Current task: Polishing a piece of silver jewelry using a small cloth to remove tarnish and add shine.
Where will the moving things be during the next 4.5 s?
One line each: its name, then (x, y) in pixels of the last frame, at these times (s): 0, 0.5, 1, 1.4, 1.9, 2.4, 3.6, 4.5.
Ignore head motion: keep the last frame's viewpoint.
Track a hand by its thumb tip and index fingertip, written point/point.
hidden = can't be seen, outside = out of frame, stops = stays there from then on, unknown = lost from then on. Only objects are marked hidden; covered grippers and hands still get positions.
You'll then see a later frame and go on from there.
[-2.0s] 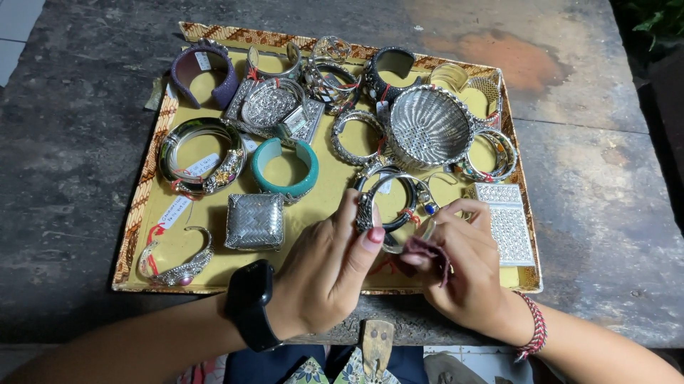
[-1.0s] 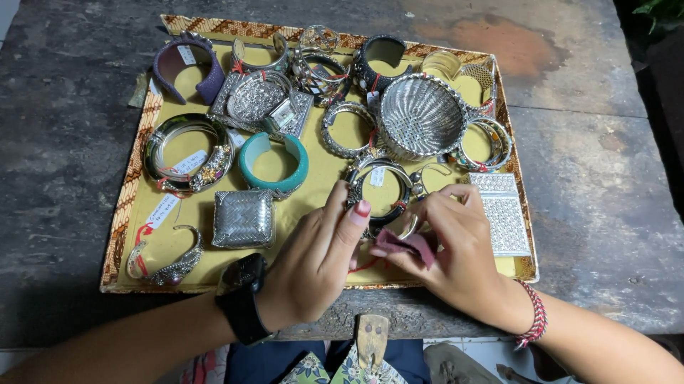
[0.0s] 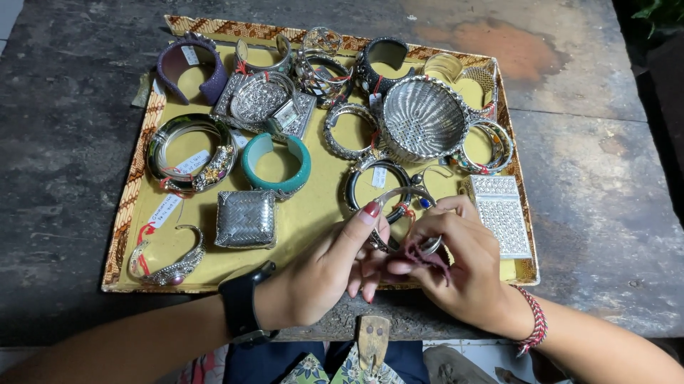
ornate silver cuff bracelet: (402, 220) (394, 216) (383, 213) (378, 217) (381, 231) (381, 239) (382, 259) (390, 264)
maroon polishing cloth: (425, 259) (428, 252) (456, 211) (441, 209) (428, 228) (428, 240) (415, 250) (413, 263)
left hand: (370, 210)/(393, 246) (359, 204)/(379, 241) (352, 192)/(371, 241) (353, 191)/(355, 238) (357, 200)/(370, 252) (367, 211)/(357, 250) (367, 243)/(384, 216) (402, 238)/(378, 271)
right hand: (401, 275)/(412, 242) (392, 258)/(407, 243) (459, 191)/(446, 212) (442, 203)/(427, 186) (427, 234)/(401, 213) (436, 249)/(401, 214) (392, 242)/(395, 244) (393, 254)/(418, 247)

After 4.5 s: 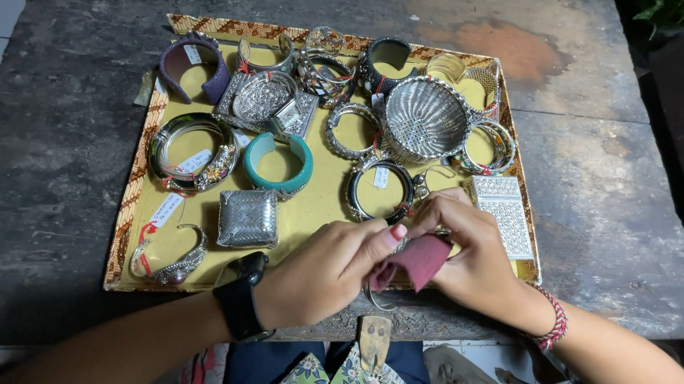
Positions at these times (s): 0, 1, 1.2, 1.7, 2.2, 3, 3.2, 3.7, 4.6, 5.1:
ornate silver cuff bracelet: (389, 262) (401, 218) (395, 227) (387, 236) (391, 230) (388, 219) (385, 224) (387, 227) (382, 254) (380, 252)
maroon polishing cloth: (413, 261) (439, 197) (433, 231) (426, 236) (425, 228) (426, 220) (423, 215) (428, 213) (417, 225) (413, 227)
left hand: (401, 236)/(377, 269) (393, 214)/(401, 234) (393, 217)/(394, 237) (389, 209)/(374, 244) (384, 201)/(370, 232) (402, 247)/(391, 216) (400, 242)/(401, 212) (398, 250)/(394, 222) (408, 266)/(380, 263) (404, 267)/(377, 264)
right hand: (392, 253)/(418, 245) (437, 210)/(415, 183) (430, 232)/(419, 217) (421, 240)/(412, 241) (430, 201)/(414, 213) (431, 214)/(426, 203) (410, 228)/(406, 204) (412, 220)/(414, 235) (400, 245)/(389, 214) (397, 243)/(382, 217)

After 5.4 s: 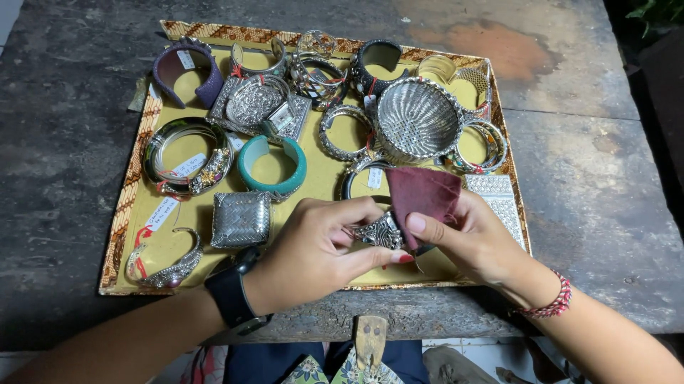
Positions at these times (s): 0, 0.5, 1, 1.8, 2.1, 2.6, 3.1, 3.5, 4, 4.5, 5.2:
ornate silver cuff bracelet: (381, 230) (385, 233) (370, 206) (364, 214) (365, 223) (359, 220) (363, 235) (360, 220) (375, 247) (368, 245) (380, 222)
maroon polishing cloth: (422, 199) (416, 189) (441, 184) (419, 208) (419, 217) (409, 241) (409, 223) (414, 226) (412, 230) (408, 221) (414, 199)
left hand: (403, 258)/(405, 230) (402, 252)/(379, 248) (382, 219)/(382, 193) (380, 211)/(391, 211) (388, 225)/(388, 228) (383, 219)/(377, 234) (370, 214)/(392, 214) (361, 188)/(357, 220) (372, 213)/(378, 240) (377, 223)/(399, 218) (393, 226)/(380, 241)
right hand: (408, 223)/(411, 236) (408, 209)/(407, 203) (433, 201)/(409, 165) (408, 227)/(381, 204) (404, 238)/(395, 247) (391, 247)/(393, 241) (402, 243)/(405, 258) (410, 246)/(380, 223) (412, 246)/(415, 261) (400, 248)/(425, 251) (412, 216)/(420, 239)

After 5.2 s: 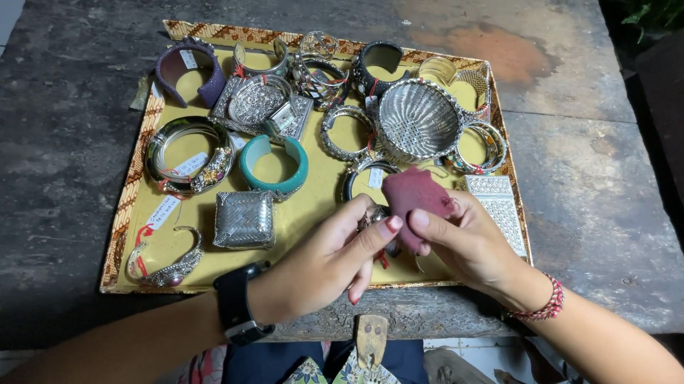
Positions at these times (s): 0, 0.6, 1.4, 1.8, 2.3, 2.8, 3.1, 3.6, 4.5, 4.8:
ornate silver cuff bracelet: (381, 224) (383, 238) (392, 248) (408, 257) (386, 222) (383, 226) (384, 235) (392, 256) (381, 249) (399, 274)
maroon polishing cloth: (415, 202) (407, 208) (396, 226) (397, 199) (473, 199) (422, 205) (405, 208) (417, 214) (417, 242) (427, 234)
left hand: (394, 228)/(381, 243) (391, 232)/(419, 222) (402, 276)/(395, 237) (419, 296)/(391, 260) (401, 249)/(381, 225) (395, 244)/(382, 220) (411, 263)/(376, 243) (422, 310)/(390, 275) (418, 305)/(378, 273) (422, 338)/(388, 303)
right hand: (413, 218)/(421, 241) (421, 226)/(428, 253) (412, 232)/(424, 259) (420, 211)/(416, 236) (468, 219)/(460, 224) (439, 215)/(430, 193) (420, 228)/(398, 176) (433, 223)/(439, 254) (429, 267)/(398, 203) (439, 243)/(402, 216)

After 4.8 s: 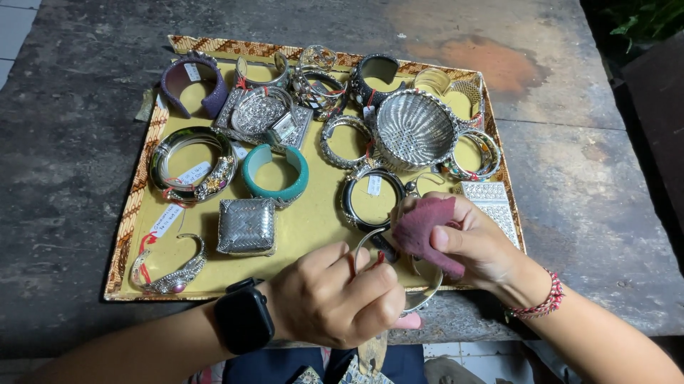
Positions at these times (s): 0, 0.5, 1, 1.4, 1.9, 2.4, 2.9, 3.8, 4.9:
ornate silver cuff bracelet: (400, 269) (388, 250) (380, 240) (400, 257) (401, 259) (384, 241) (390, 243) (376, 235) (400, 249)
maroon polishing cloth: (426, 231) (414, 229) (412, 228) (419, 217) (421, 218) (414, 232) (421, 218) (413, 231) (423, 213)
left hand: (422, 328)/(389, 295) (419, 298)/(386, 266) (416, 288)/(382, 259) (420, 310)/(391, 272) (422, 314)/(390, 280) (404, 292)/(380, 265) (420, 288)/(380, 257) (410, 275)/(380, 261) (421, 296)/(395, 265)
right hand: (437, 239)/(402, 215) (429, 239)/(402, 207) (428, 246)/(399, 200) (431, 219)/(408, 215) (432, 222)/(406, 214) (426, 247)/(397, 198) (436, 228)/(406, 200) (423, 246)/(403, 205) (435, 215)/(408, 199)

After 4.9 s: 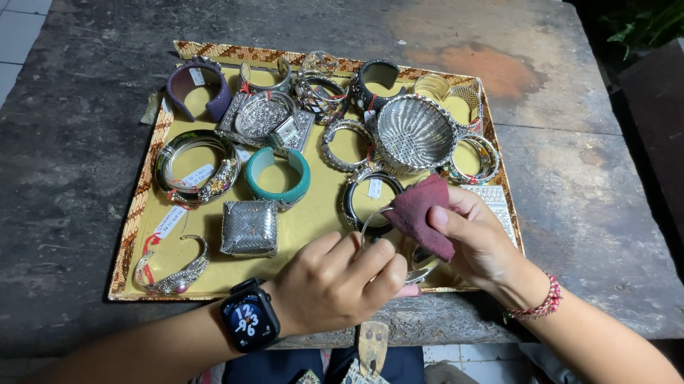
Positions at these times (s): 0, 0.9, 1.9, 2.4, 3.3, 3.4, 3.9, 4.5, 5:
ornate silver cuff bracelet: (400, 250) (393, 238) (379, 210) (373, 197) (386, 210) (383, 209) (385, 215) (380, 217) (397, 231)
maroon polishing cloth: (422, 214) (419, 201) (419, 181) (409, 173) (432, 190) (430, 192) (408, 200) (415, 204) (421, 222)
left hand: (420, 296)/(395, 265) (399, 256)/(389, 230) (378, 191)/(384, 230) (363, 174)/(347, 219) (399, 231)/(417, 209) (399, 231)/(409, 219) (378, 196)/(349, 231) (373, 192)/(344, 231) (398, 225)/(382, 246)
right hand: (434, 217)/(408, 201) (438, 223)/(402, 184) (413, 217)/(404, 207) (413, 204)/(412, 216) (420, 218)/(410, 195) (422, 223)/(411, 202) (418, 219)/(406, 198) (424, 217)/(418, 208) (425, 220)/(422, 211)

